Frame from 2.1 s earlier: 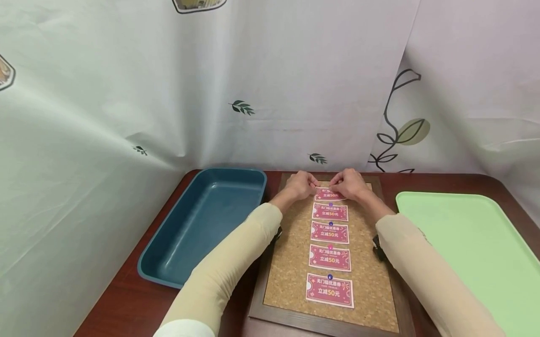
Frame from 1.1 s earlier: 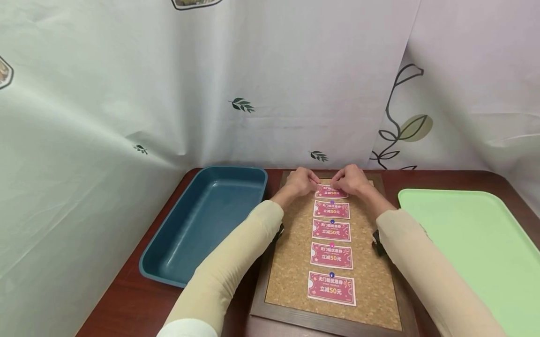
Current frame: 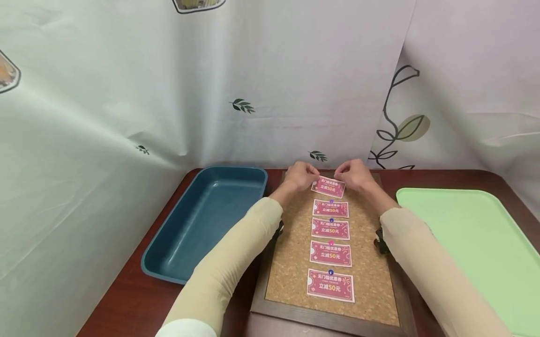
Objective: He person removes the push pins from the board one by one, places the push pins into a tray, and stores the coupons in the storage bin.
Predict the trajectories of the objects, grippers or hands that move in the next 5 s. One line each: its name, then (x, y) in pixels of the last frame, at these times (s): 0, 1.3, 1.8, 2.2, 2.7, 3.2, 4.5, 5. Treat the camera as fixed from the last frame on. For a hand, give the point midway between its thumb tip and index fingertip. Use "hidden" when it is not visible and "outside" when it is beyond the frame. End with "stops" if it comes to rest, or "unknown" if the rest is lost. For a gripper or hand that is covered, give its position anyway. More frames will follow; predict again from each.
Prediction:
pink coupon: (328, 186) (294, 174) (275, 175) (260, 179) (246, 185) (241, 192) (232, 196) (232, 197)
left hand: (316, 177) (281, 164) (259, 166) (243, 171) (229, 177) (225, 184) (216, 188) (216, 190)
right hand: (335, 176) (372, 171) (397, 174) (419, 175) (439, 186) (444, 196) (446, 204) (446, 204)

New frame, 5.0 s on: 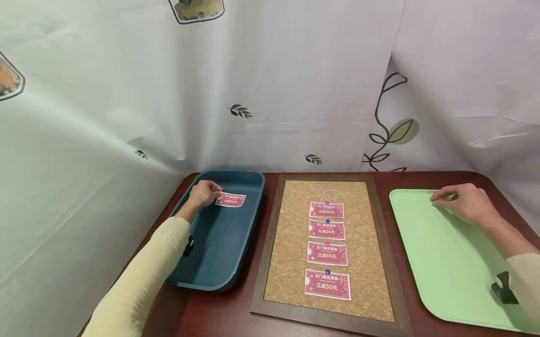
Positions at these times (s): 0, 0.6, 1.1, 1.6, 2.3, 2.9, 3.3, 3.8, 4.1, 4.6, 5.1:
left hand: (215, 193) (213, 192) (213, 192) (211, 191) (215, 197) (215, 200) (215, 198) (214, 181) (221, 168) (251, 159) (277, 157)
right hand: (436, 203) (439, 202) (442, 202) (444, 200) (446, 196) (443, 196) (434, 194) (413, 188) (396, 185) (370, 187) (349, 195)

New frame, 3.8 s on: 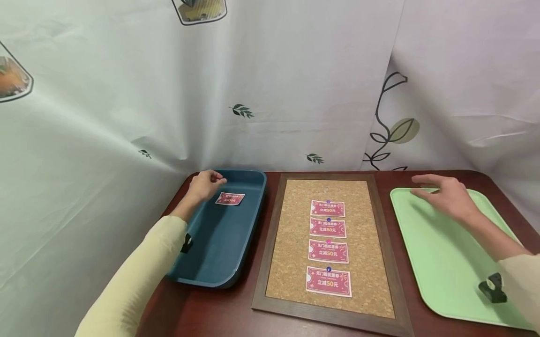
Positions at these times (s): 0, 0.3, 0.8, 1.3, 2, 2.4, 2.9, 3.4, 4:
left hand: (216, 180) (223, 167) (252, 158) (278, 156) (300, 172) (307, 181) (309, 193) (311, 199) (313, 202)
right hand: (413, 186) (397, 183) (371, 186) (349, 194) (336, 199) (333, 199) (328, 201) stops

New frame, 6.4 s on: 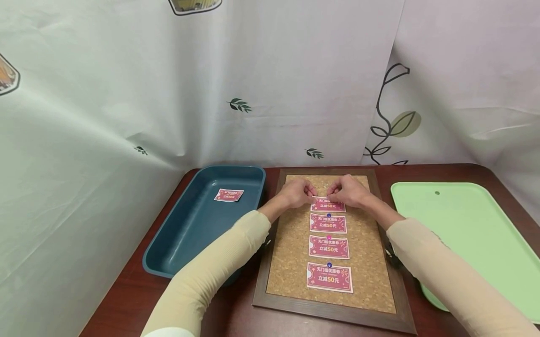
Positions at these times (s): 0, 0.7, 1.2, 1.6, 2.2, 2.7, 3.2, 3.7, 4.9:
left hand: (313, 200) (313, 200) (313, 200) (314, 199) (313, 200) (313, 199) (313, 199) (313, 199) (309, 188)

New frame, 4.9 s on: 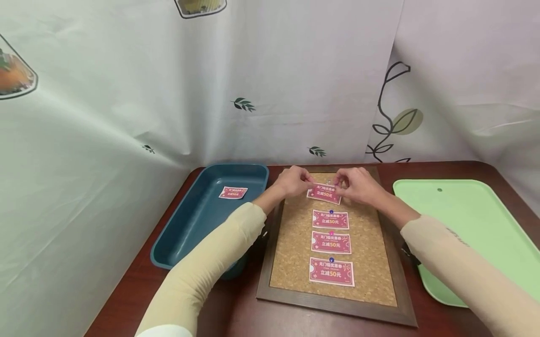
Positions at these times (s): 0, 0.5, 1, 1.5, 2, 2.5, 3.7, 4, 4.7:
pink coupon: (324, 193) (322, 190) (308, 183) (278, 179) (255, 181) (248, 184) (231, 193) stops
purple push pin: (337, 187) (340, 185) (356, 184) (384, 185) (406, 192) (416, 199) (430, 202) (432, 204) (434, 209)
left hand: (311, 185) (308, 183) (294, 176) (264, 171) (240, 172) (230, 176) (214, 185) stops
right hand: (335, 189) (339, 186) (357, 185) (385, 186) (408, 194) (420, 201) (434, 203) (436, 205) (438, 213)

